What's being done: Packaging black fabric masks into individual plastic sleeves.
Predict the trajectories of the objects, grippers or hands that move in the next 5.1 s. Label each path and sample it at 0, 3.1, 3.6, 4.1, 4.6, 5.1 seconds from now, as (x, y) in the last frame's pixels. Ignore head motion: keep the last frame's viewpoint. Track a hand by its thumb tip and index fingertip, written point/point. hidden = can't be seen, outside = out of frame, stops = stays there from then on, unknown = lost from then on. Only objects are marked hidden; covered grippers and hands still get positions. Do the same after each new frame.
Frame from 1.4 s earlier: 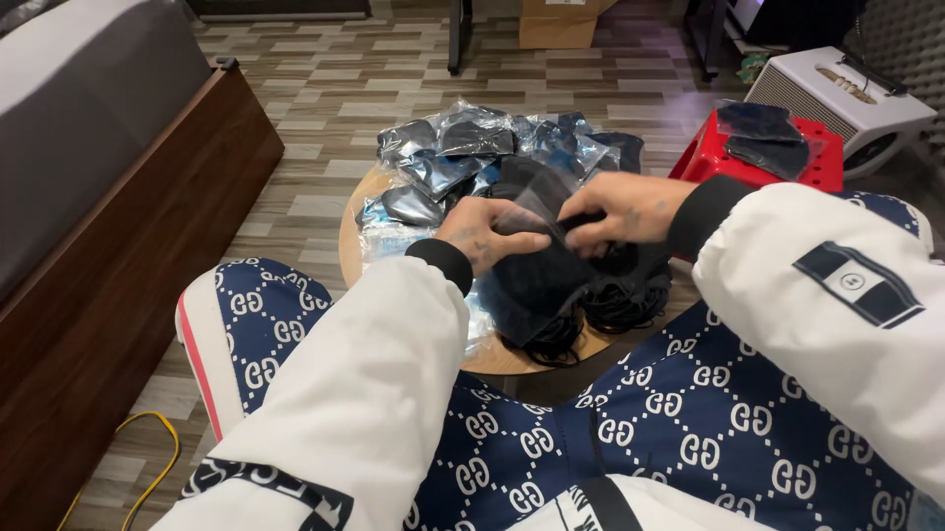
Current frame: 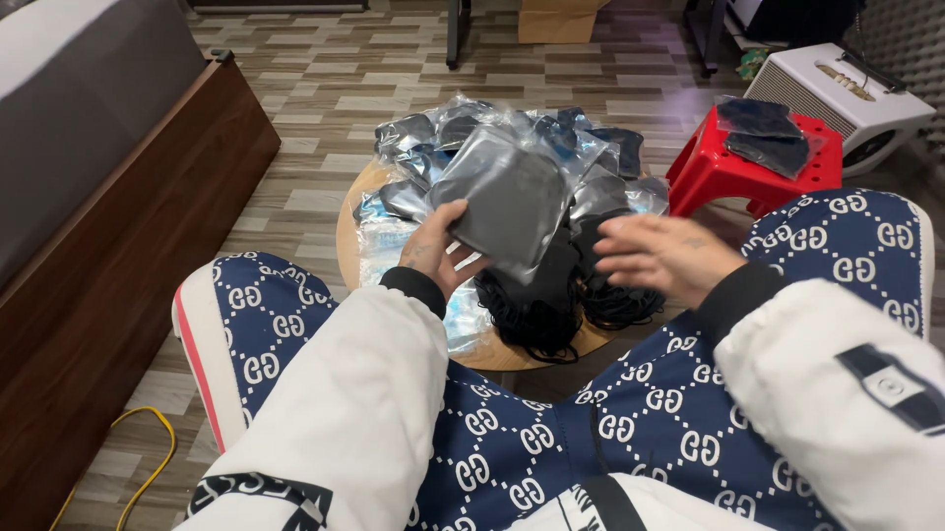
left hand: (464, 201)/(467, 205) (468, 259)/(469, 252) (459, 302)/(446, 293) (454, 292)/(442, 279) (464, 267)/(464, 294) (485, 282)/(474, 318)

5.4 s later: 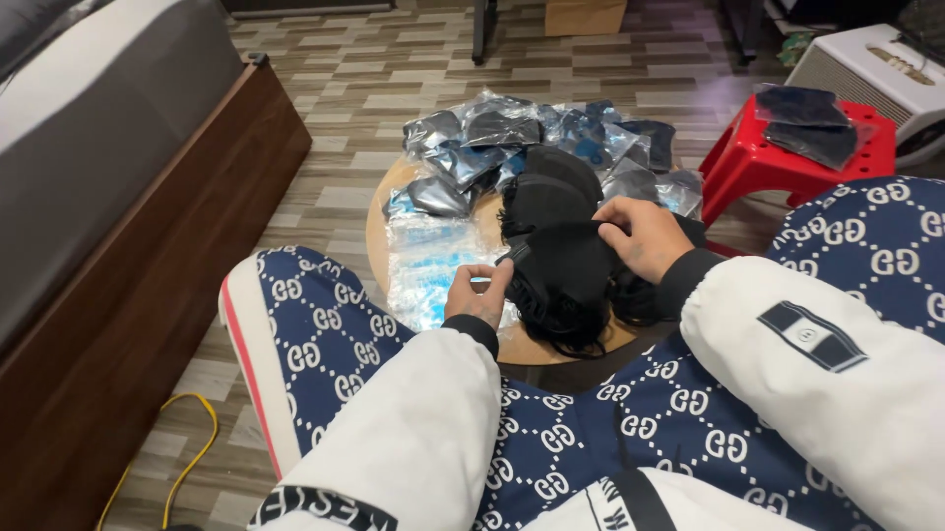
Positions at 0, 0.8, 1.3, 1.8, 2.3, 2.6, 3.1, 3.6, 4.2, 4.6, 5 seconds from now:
bunch of black fabric masks: (561, 265) (523, 290) (516, 293) (512, 294) (538, 288) (543, 289) (553, 296) (556, 294) (521, 294) stops
left hand: (509, 265)/(494, 278) (509, 283)/(494, 287) (502, 282)/(482, 277) (500, 281)/(482, 276) (492, 274)/(482, 280) (520, 287)/(509, 270) (533, 258)/(516, 279) (506, 241)/(526, 240) (504, 277)/(494, 288) (493, 277)/(485, 287) (492, 278)/(485, 288)
right hand: (599, 237)/(596, 229) (592, 290)/(586, 281) (581, 293)/(576, 278) (594, 259)/(592, 236) (591, 259)/(584, 250) (581, 276)/(585, 273) (576, 273)/(574, 272) (578, 271)/(568, 279) (570, 283)/(569, 264) (565, 301)/(566, 272) (567, 293)/(568, 278)

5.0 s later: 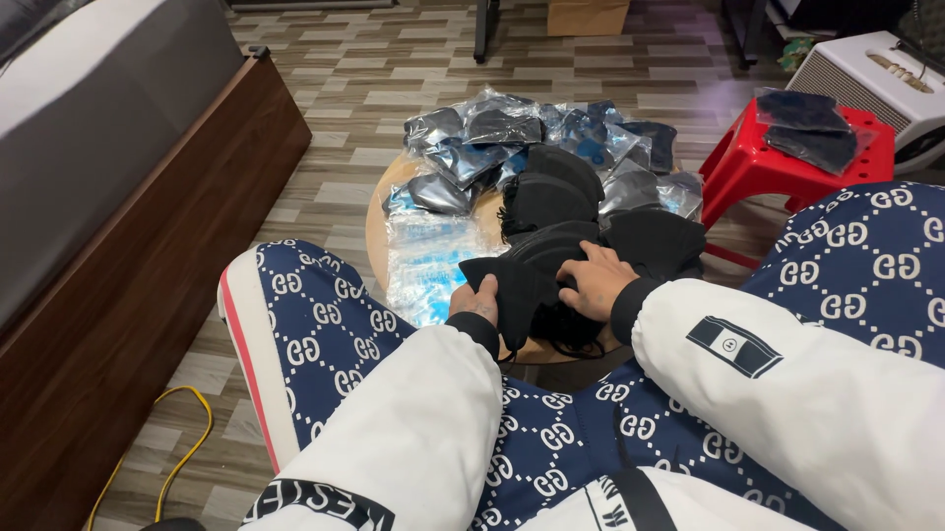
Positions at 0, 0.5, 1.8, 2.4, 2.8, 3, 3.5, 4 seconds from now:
bunch of black fabric masks: (511, 291) (500, 287) (548, 285) (533, 292) (513, 292) stops
left hand: (487, 277)/(480, 287) (479, 271)/(469, 284) (493, 233)/(516, 227) (522, 262)/(505, 284) (485, 268)/(475, 284) (481, 269)/(475, 283) stops
right hand: (563, 293)/(563, 278) (593, 244)/(589, 227) (578, 265)/(568, 272) (561, 264)/(558, 266) (569, 280)/(569, 255) (566, 290)/(568, 265) (566, 284)/(567, 269) (585, 249)/(587, 233)

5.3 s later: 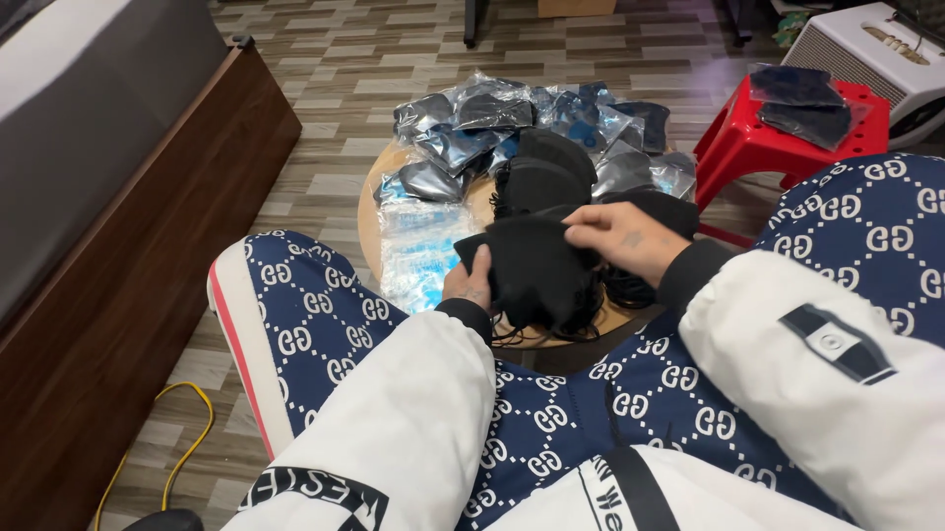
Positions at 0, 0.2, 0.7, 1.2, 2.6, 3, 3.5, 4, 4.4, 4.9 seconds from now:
bunch of black fabric masks: (529, 268) (529, 272) (537, 277) (546, 269) (505, 275) (507, 274) (535, 272) (543, 278) stops
left hand: (487, 247)/(481, 260) (507, 251)/(505, 258) (522, 231)/(509, 256) (498, 224)/(511, 213) (477, 259)/(466, 275) (473, 260)/(468, 272) (495, 250)/(484, 268) (511, 242)/(519, 269) (533, 233)/(519, 265) (498, 224)/(517, 217)
right hand: (572, 232)/(566, 224) (565, 245)/(568, 238) (563, 252)/(567, 244) (568, 245)/(560, 256) (561, 258)/(562, 243) (582, 227)/(581, 212) (593, 243)/(588, 237) (577, 262)/(583, 259) (571, 257)/(571, 255) (572, 252)/(564, 265)

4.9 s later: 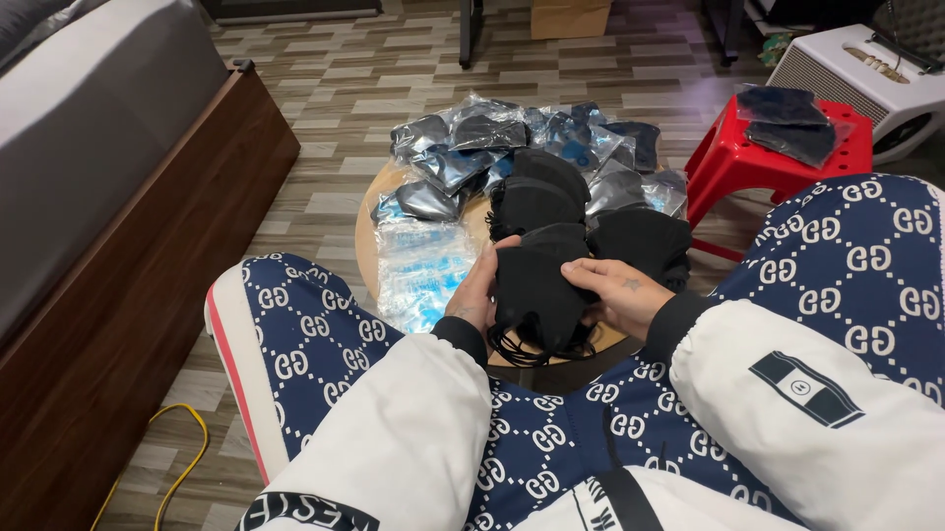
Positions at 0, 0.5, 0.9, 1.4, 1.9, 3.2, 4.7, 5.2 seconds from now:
bunch of black fabric masks: (539, 292) (518, 294) (501, 289) (502, 290) (502, 290) (536, 295) (505, 284) (505, 288)
left hand: (492, 242)/(511, 234) (493, 275)/(481, 290) (472, 271)/(464, 289) (470, 276)/(463, 289) (470, 274)/(463, 287) (522, 257)/(507, 285) (477, 270)/(464, 283) (476, 276)/(467, 287)
right hand: (566, 268)/(558, 281) (559, 270)/(560, 269) (552, 277)/(552, 257) (555, 275)/(553, 261) (573, 232)/(572, 222) (568, 271)/(571, 265) (551, 274)/(549, 264) (565, 249)/(563, 233)

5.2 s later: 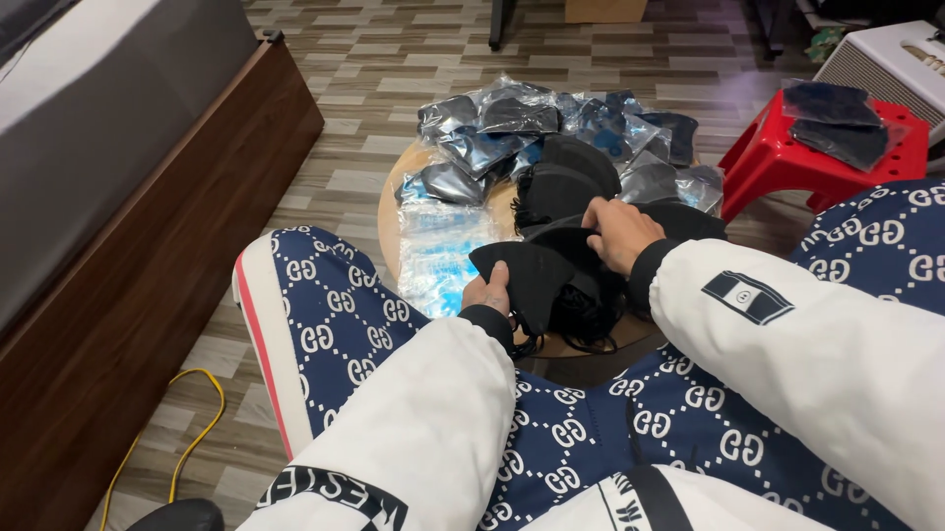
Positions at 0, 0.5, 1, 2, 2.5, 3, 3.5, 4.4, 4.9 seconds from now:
bunch of black fabric masks: (530, 277) (510, 269) (560, 281) (568, 277) (530, 279) (535, 280) (528, 281) (557, 280) (563, 284)
left hand: (502, 263)/(491, 274) (483, 257)/(473, 270) (538, 242)/(533, 268) (526, 223)/(551, 221) (500, 265)/(489, 277) (502, 264)/(494, 275) (499, 263)/(487, 275) (528, 243)/(524, 265) (539, 251)/(526, 264)
right hand: (595, 241)/(594, 225) (630, 224)/(628, 219) (595, 268)/(601, 264) (594, 252)/(583, 265) (586, 257)/(586, 250) (588, 263)/(594, 246) (612, 227)/(610, 217) (600, 266)/(597, 259) (592, 254)/(589, 263)

